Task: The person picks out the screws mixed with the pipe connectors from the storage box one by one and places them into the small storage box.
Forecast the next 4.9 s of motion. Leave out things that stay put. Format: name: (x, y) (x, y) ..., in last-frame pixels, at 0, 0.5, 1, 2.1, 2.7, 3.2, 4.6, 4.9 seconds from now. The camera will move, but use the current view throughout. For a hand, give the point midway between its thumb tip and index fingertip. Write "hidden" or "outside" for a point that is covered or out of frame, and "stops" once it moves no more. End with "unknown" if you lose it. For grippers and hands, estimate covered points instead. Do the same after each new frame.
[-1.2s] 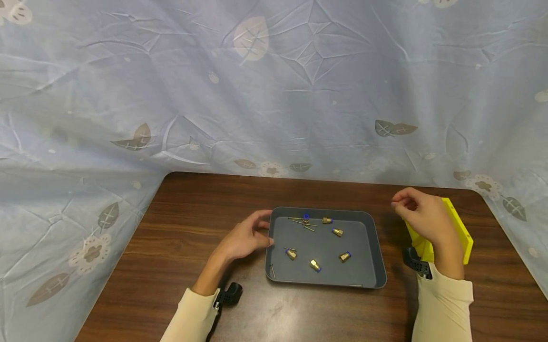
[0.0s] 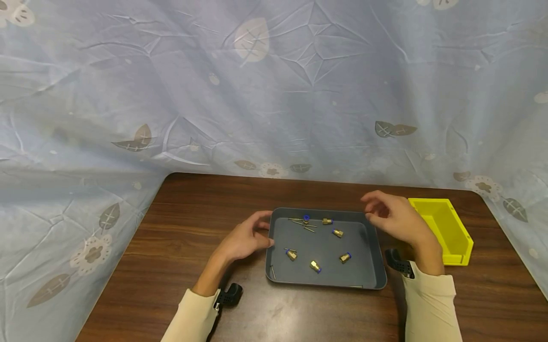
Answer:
thin brass screw: (309, 229) (309, 229) (309, 229) (309, 229) (309, 229) (309, 229) (316, 230) (325, 225)
right hand: (353, 207) (345, 209) (338, 212) (306, 220) (303, 224) (302, 226) (311, 233) (321, 227)

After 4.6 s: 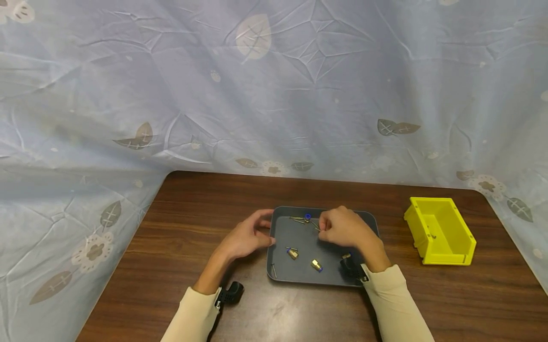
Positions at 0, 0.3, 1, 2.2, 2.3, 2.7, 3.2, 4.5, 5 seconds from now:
thin brass screw: (318, 229) (326, 224) (347, 218) (377, 213) (379, 213) (388, 212) (402, 212) (432, 212) (431, 218)
right hand: (312, 231) (322, 226) (343, 220) (370, 216) (371, 216) (379, 215) (392, 215) (424, 214) (424, 213)

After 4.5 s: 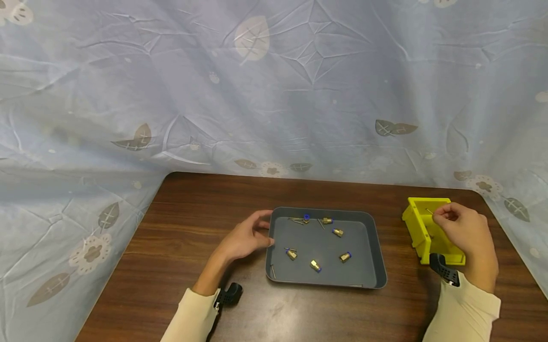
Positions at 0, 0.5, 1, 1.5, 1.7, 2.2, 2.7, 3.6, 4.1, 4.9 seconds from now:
right hand: (422, 214) (422, 213) (416, 209) (402, 205) (395, 205) (386, 207) (379, 208) (374, 209) (372, 210) (369, 210)

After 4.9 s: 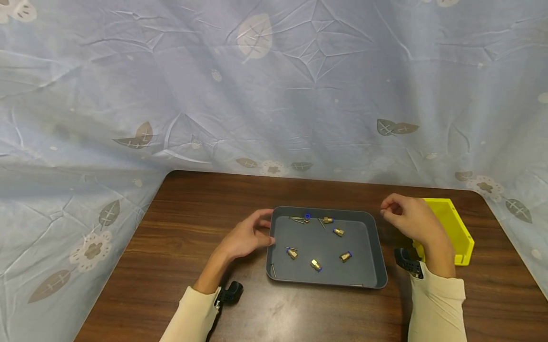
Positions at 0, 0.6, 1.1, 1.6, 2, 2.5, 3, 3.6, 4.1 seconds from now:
right hand: (370, 210) (363, 210) (350, 211) (329, 214) (316, 218) (311, 221) (310, 224) (313, 229) (309, 228)

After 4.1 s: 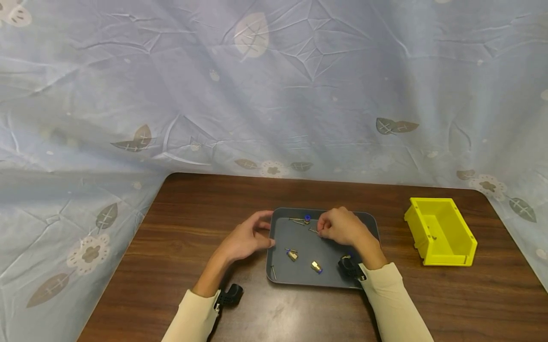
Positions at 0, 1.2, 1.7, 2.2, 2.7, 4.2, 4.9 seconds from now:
thin brass screw: (314, 230) (317, 233) (333, 223) (362, 216) (395, 211) hidden hidden
right hand: (309, 230) (314, 230) (330, 223) (357, 217) (388, 213) (415, 202) (375, 204)

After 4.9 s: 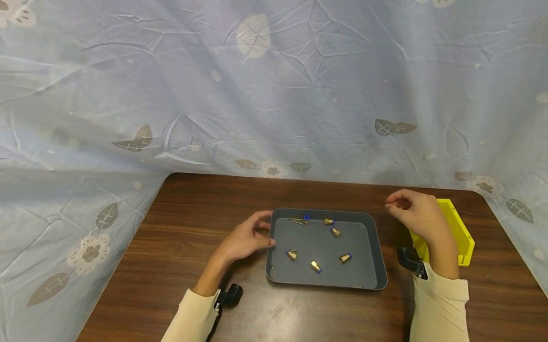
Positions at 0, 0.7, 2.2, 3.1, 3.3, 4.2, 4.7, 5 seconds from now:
thin brass screw: (292, 250) (292, 250) (292, 250) (292, 250) (293, 248) (294, 245) (306, 237) (320, 235)
right hand: (374, 204) (344, 209) (297, 236) (287, 246) (286, 245) (292, 240) (304, 234) (316, 232)

